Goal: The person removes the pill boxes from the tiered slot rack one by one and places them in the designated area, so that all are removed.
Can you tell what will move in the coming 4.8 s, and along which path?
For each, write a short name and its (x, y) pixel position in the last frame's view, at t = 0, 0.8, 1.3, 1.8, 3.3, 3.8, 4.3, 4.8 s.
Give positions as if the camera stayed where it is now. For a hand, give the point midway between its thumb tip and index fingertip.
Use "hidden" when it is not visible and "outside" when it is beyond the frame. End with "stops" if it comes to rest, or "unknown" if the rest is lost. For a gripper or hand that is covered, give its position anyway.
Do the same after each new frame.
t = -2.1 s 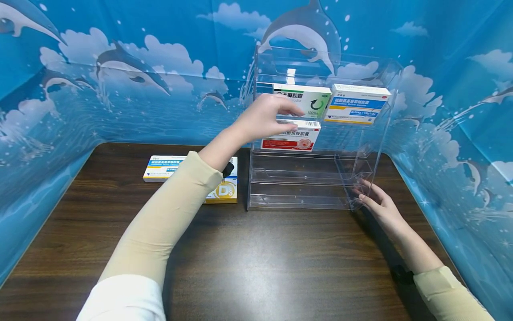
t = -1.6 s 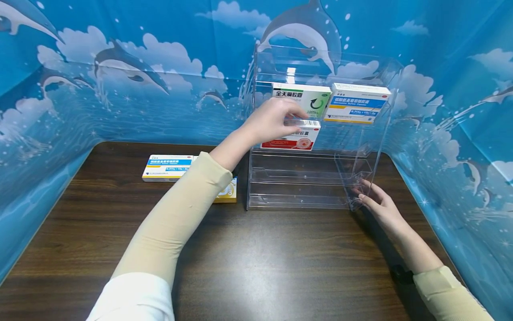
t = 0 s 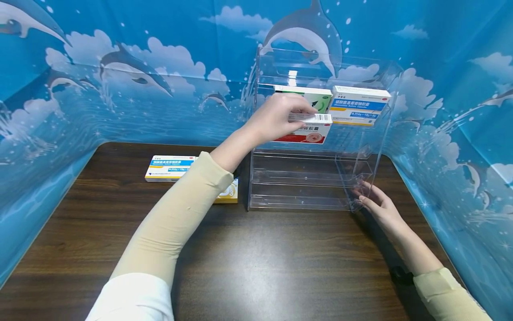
red and white medicine box: (302, 128) (284, 136) (245, 152) (196, 166) (159, 198) stops
left hand: (306, 119) (289, 121) (248, 136) (197, 151) (162, 185) (164, 186) (153, 193) (144, 205)

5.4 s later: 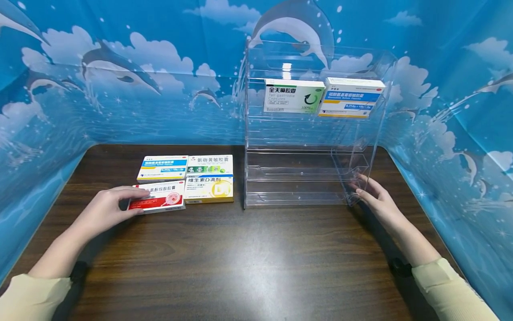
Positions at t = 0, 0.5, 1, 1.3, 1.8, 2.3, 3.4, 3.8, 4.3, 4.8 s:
red and white medicine box: (157, 197) (158, 194) (155, 194) (145, 194) stops
left hand: (139, 204) (141, 201) (143, 197) (153, 186) (189, 154) (235, 118) (291, 81) stops

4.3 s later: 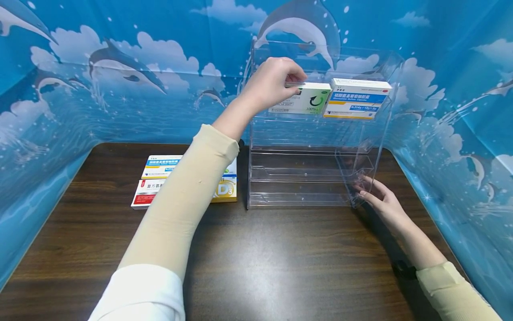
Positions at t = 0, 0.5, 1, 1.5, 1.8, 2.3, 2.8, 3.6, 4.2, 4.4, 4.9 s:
green and white medicine box: (299, 98) (299, 99) (299, 100) (308, 91) (312, 87) (301, 99) (280, 113) (224, 179) (212, 210) (213, 222) (212, 230)
left hand: (297, 82) (296, 84) (297, 85) (305, 77) (309, 72) (296, 83) (271, 95) (216, 163) (205, 197) (207, 207) (207, 216)

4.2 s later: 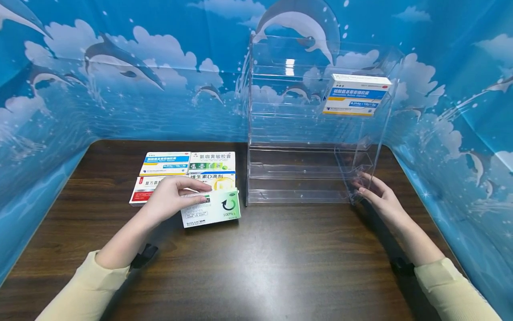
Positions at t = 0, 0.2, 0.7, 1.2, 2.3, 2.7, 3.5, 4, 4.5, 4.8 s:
green and white medicine box: (211, 208) (212, 219) (211, 226) (212, 227) (212, 227) (212, 227) (211, 214) stops
left hand: (203, 194) (206, 204) (205, 213) (206, 214) (197, 231) (197, 236) (198, 222) (197, 219) stops

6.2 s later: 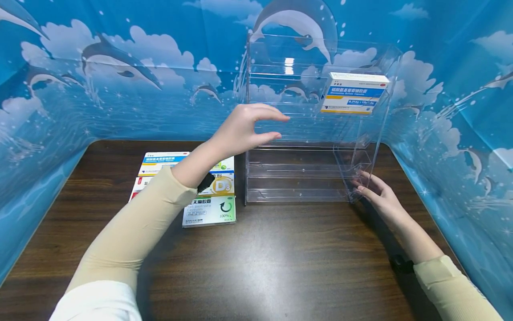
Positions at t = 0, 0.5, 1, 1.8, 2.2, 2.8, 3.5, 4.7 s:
blue, white and yellow medicine box: (354, 94) (354, 94) (354, 94) (356, 94) (358, 95) (357, 95) (353, 75) (295, 96)
left hand: (279, 128) (303, 93) (315, 75) (328, 74) (330, 76) (332, 79) (318, 60) (252, 74)

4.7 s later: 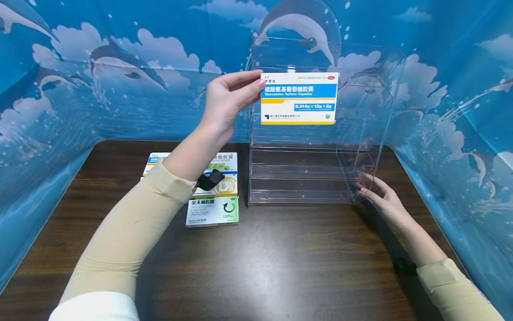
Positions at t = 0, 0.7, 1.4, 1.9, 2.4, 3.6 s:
blue, white and yellow medicine box: (299, 98) (234, 137) hidden hidden (154, 222) hidden
left hand: (257, 76) (195, 115) unknown

